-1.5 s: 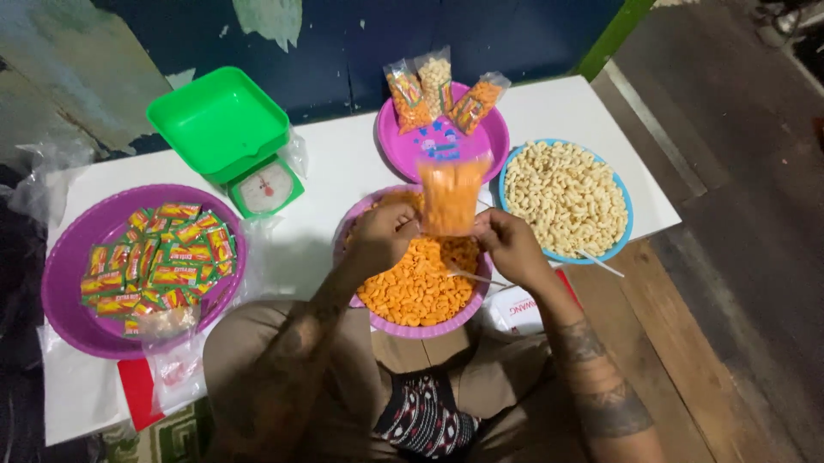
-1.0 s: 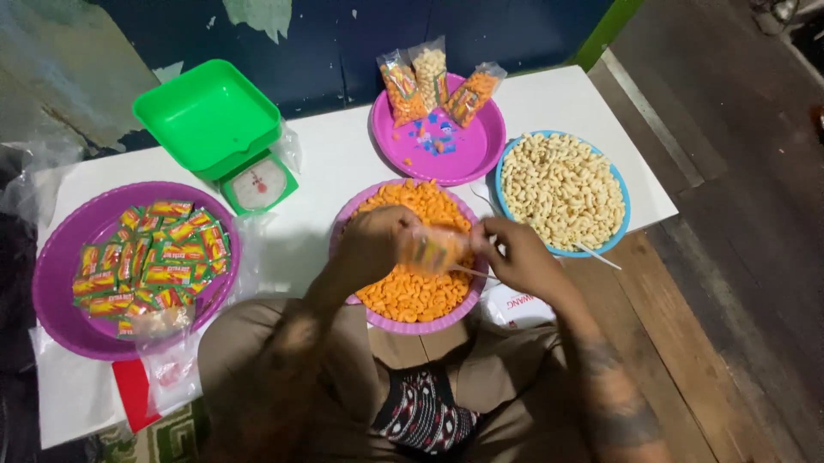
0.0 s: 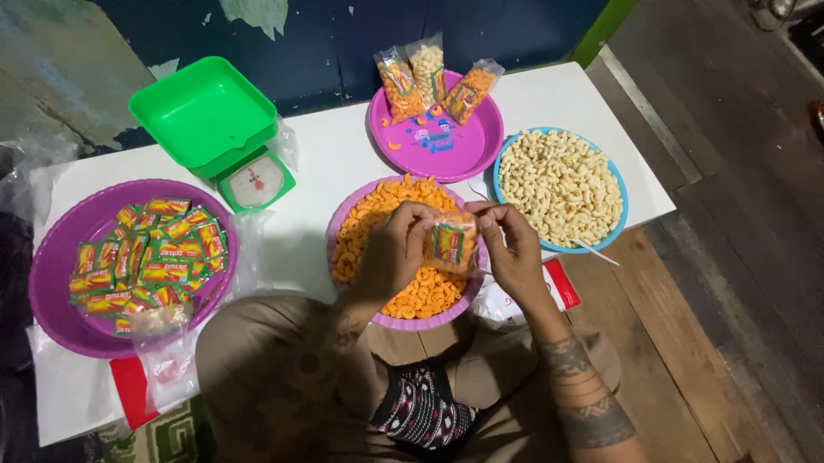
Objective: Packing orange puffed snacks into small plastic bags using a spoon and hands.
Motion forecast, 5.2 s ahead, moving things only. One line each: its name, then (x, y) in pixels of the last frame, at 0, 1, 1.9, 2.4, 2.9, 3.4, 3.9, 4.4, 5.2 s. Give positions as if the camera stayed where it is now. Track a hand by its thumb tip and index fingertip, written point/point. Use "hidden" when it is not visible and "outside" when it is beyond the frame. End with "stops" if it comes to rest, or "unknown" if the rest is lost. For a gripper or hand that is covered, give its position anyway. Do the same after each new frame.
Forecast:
clear bag of orange puffs with sachet: (451, 243) (452, 277) (455, 286) (455, 278) (449, 273) (447, 245) (452, 190) (431, 175) (472, 150)
left hand: (433, 220)/(430, 220) (430, 235)/(435, 225) (442, 239)/(442, 229) (427, 228)/(418, 225) (423, 227)/(405, 227) (414, 214)/(403, 207) (465, 202)/(454, 167) (428, 143)/(425, 145) (394, 131)/(397, 137)
right hand: (482, 218)/(480, 229) (486, 228)/(485, 229) (477, 240)/(473, 244) (495, 242)/(495, 239) (500, 240)/(499, 238) (437, 276)/(449, 235) (438, 230)/(455, 185) (429, 217)/(440, 183) (471, 173)/(485, 151)

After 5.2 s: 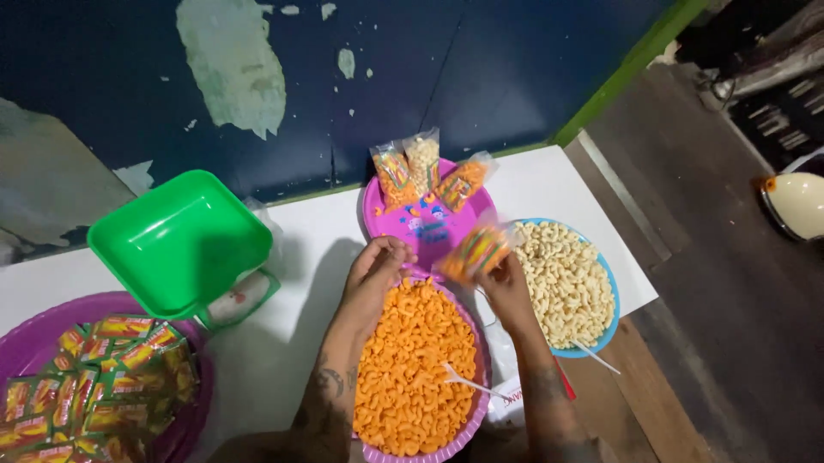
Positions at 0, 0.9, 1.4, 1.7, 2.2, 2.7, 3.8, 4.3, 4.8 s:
clear bag of orange puffs with sachet: (476, 253) (485, 209) stops
left hand: (401, 246)/(402, 247) (390, 253)/(386, 251) (390, 251)/(386, 248) (384, 249)/(380, 246) (381, 246)/(375, 244) (389, 246)/(383, 244) (392, 251)/(388, 248) (403, 258)/(398, 255) (372, 312)/(371, 300)
right hand: (472, 272)/(484, 247) (446, 233)/(463, 215) (419, 216)/(420, 206) (424, 237)/(429, 231) (388, 219)/(380, 217) (389, 239)/(379, 207) (392, 245)/(388, 238) (422, 288)/(421, 287) (446, 316)/(445, 326)

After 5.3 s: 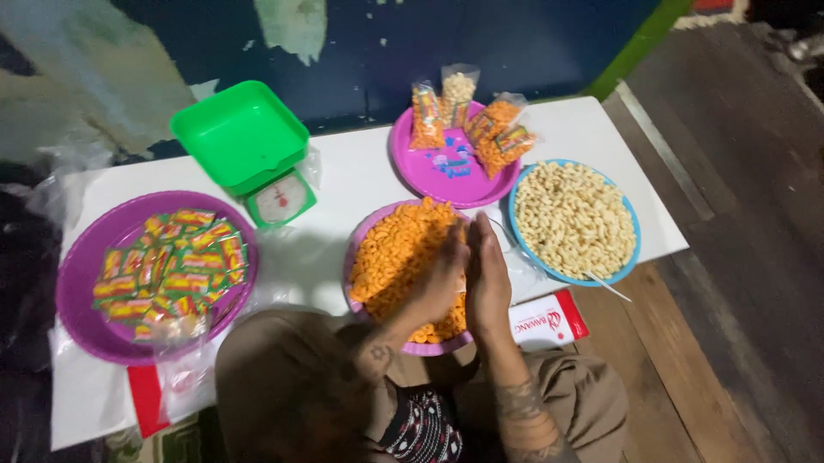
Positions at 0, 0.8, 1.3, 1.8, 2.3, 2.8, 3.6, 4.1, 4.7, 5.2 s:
empty clear plastic bag: hidden hidden (500, 315) (541, 288) (468, 288) (460, 279) (484, 266) (469, 249) (462, 255) (461, 243)
left hand: (460, 248)/(464, 220) (389, 200)/(410, 206) (462, 244)/(426, 214) (496, 282)/(487, 273) (470, 272)/(462, 271) (477, 253)/(463, 274) (457, 243)/(435, 242) (455, 255)/(451, 250) (486, 293)/(484, 276) (468, 263)/(462, 257)
right hand: (489, 237)/(482, 212) (517, 257)/(505, 265) (508, 294)/(505, 310) (536, 306)/(531, 326) (451, 326)/(459, 341) (447, 312)/(461, 322) (512, 283)/(506, 283) (522, 289)/(527, 284) (492, 273)/(489, 275) (484, 283)/(483, 284)

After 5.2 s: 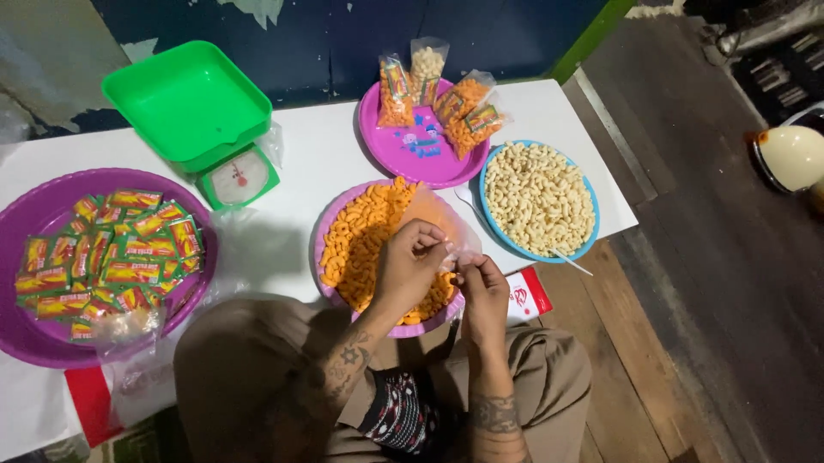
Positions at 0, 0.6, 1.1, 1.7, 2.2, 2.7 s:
empty clear plastic bag: (440, 225) (437, 244) (449, 243) (456, 234) (445, 226) (455, 244)
left hand: (449, 245)/(442, 239) (422, 215)/(410, 212) (443, 243)/(444, 235) (452, 237)/(452, 234) (458, 246)/(460, 242) (457, 253)/(433, 216)
right hand: (462, 265)/(462, 266) (473, 268)/(468, 266) (472, 269)/(468, 266) (484, 265)/(479, 261) (459, 266)/(475, 253) (487, 270)/(495, 260)

